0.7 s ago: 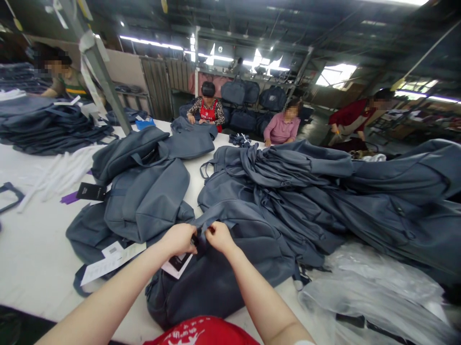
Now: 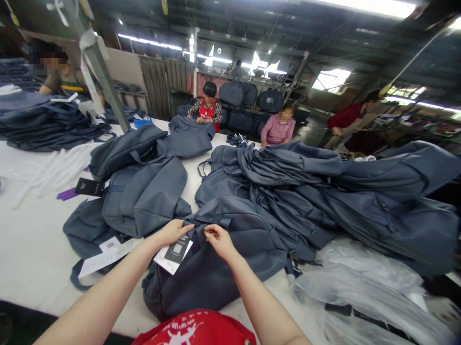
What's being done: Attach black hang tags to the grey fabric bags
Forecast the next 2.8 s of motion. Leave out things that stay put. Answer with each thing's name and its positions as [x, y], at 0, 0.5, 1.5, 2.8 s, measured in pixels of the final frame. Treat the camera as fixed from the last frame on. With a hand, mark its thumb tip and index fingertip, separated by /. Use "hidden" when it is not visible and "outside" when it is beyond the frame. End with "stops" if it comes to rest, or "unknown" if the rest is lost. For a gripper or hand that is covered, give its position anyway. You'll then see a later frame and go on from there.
black and white hang tags: [174, 252] [173, 257] [179, 249] [208, 258]
left hand: [195, 226]/[189, 236] [197, 233]/[187, 239] [193, 224]/[190, 232] [188, 216]/[191, 220]
right hand: [207, 234]/[204, 231] [197, 231]/[191, 229] [204, 249]/[197, 237] [209, 248]/[208, 242]

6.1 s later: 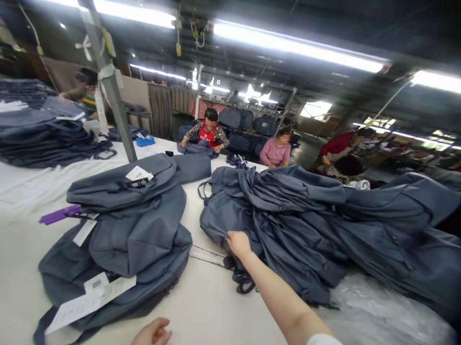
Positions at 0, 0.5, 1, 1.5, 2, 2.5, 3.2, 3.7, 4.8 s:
grey fabric bag: [225, 218] [226, 272] [163, 332] outside outside outside outside outside outside
right hand: [227, 237]/[229, 237] [250, 293]/[246, 279] outside outside [212, 270]/[209, 240] outside outside outside outside

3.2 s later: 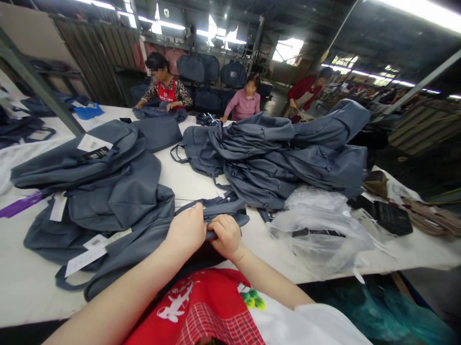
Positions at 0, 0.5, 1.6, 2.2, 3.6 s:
grey fabric bag: [169, 244] [174, 244] [182, 250] [181, 251] [173, 244]
left hand: [203, 221]/[201, 216] [134, 228]/[137, 230] [126, 279]/[110, 302] [126, 287]/[120, 303] [134, 200]/[135, 200]
right hand: [215, 233]/[209, 233] [214, 231]/[208, 231] [215, 240]/[210, 242] [217, 241]/[212, 243] [210, 283]/[207, 278]

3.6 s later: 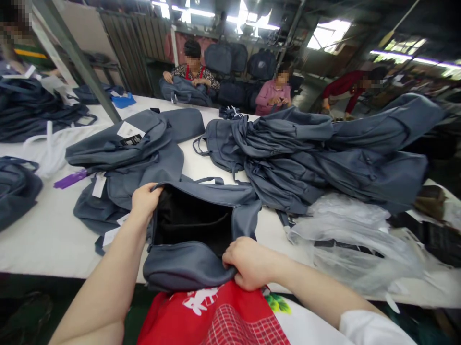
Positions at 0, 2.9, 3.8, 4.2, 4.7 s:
grey fabric bag: [198, 233] [200, 243] [205, 243] [207, 247] [203, 248]
grey shoulder strap: hidden [130, 285] [161, 267] hidden hidden
left hand: [164, 187]/[164, 187] [139, 288]/[138, 251] [158, 272]/[158, 263] [140, 281]/[155, 274] [134, 307]/[147, 284]
right hand: [233, 278]/[230, 272] [137, 266]/[140, 261] [175, 264]/[166, 262] [168, 279]/[166, 287] [153, 293]/[142, 287]

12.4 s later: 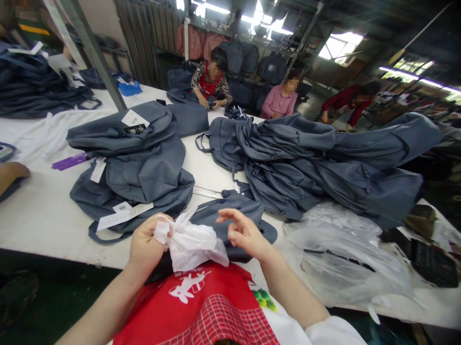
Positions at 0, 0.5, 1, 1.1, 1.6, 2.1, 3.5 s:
grey fabric bag: [227, 225] [227, 225] [227, 225] [204, 231] [199, 235] [196, 232] [233, 235]
white tissue paper piece: [197, 245] [224, 215] [198, 216] [204, 236] hidden hidden hidden
white tissue paper piece: [166, 230] [143, 216] [175, 192] [181, 188] [185, 192] [183, 195] [263, 226]
left hand: [169, 223]/[170, 237] [150, 217]/[153, 216] [196, 211]/[194, 214] [188, 192]/[184, 198] [192, 197]/[186, 205] [189, 201]/[187, 203] [263, 230]/[260, 227]
right hand: [222, 236]/[217, 215] [258, 210]/[253, 216] [223, 238]/[214, 236] [220, 253]/[207, 252] unknown

